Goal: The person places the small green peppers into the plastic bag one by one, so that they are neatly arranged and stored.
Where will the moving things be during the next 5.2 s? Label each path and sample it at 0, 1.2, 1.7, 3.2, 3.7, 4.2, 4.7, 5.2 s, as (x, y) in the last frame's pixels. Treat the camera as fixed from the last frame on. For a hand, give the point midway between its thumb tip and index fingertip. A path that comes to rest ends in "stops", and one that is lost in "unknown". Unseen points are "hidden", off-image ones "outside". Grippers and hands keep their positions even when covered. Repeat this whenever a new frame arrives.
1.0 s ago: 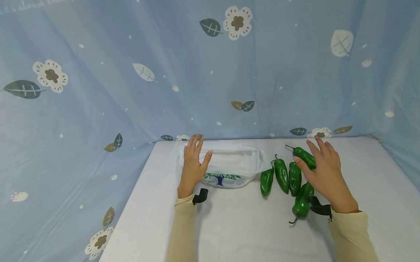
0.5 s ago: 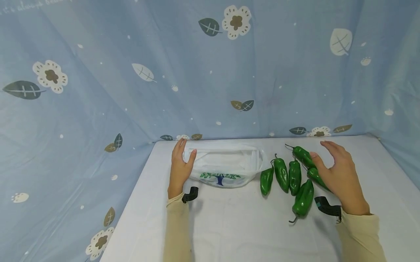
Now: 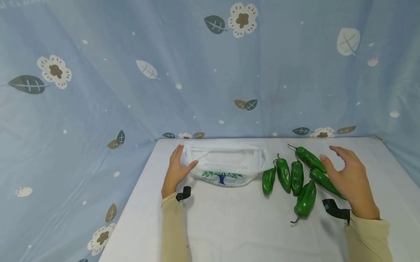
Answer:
right hand: (329, 152) (346, 164) (346, 173) (333, 186) (331, 186) (330, 187) (330, 186) (330, 181)

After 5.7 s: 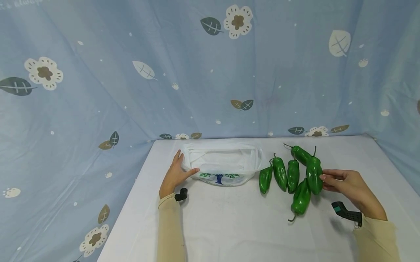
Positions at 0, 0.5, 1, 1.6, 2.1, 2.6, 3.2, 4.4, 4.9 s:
small green pepper: (314, 175) (306, 170) (296, 165) (290, 164) (279, 160) (266, 155) (255, 151) (220, 147) (212, 146)
right hand: (322, 176) (314, 170) (305, 164) (296, 163) (286, 157) (273, 154) (261, 150) (224, 146) (215, 146)

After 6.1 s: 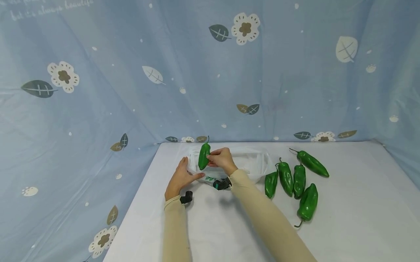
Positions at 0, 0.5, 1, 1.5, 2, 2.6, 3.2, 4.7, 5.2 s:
small green pepper: (204, 156) (201, 160) (200, 161) stops
right hand: (206, 156) (203, 159) (202, 161) (203, 163) (203, 165) (203, 166) (205, 158) (221, 146) (240, 142)

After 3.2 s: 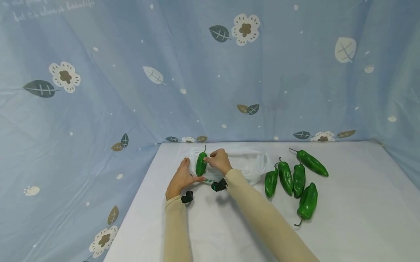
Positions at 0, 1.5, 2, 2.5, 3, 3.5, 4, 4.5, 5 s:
right hand: (205, 158) (221, 146) (240, 142) (263, 138) (286, 134) (304, 135) (315, 139) (319, 144) (322, 149)

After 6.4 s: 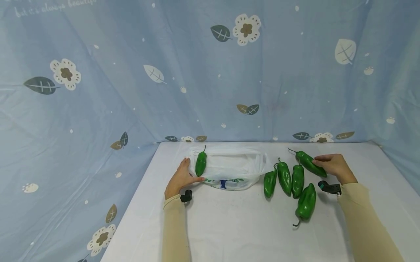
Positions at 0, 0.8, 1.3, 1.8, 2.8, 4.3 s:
small green pepper: (310, 164) (310, 163) (309, 160) (305, 157) (291, 148) (258, 144)
right hand: (317, 160) (317, 160) (316, 158) (311, 154) (298, 146) (264, 142)

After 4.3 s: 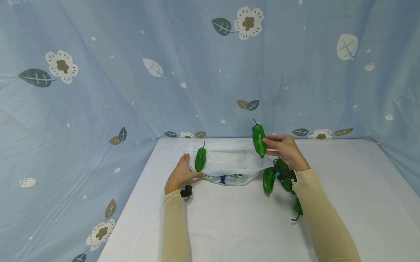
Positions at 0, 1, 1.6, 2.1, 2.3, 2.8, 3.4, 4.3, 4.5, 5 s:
small green pepper: (259, 140) (241, 143) (233, 145) (228, 148) (225, 149) (221, 152) (215, 154) (211, 158) stops
right hand: (264, 139) (245, 142) (237, 145) (231, 148) (229, 150) (224, 152) (219, 154) (214, 157) stops

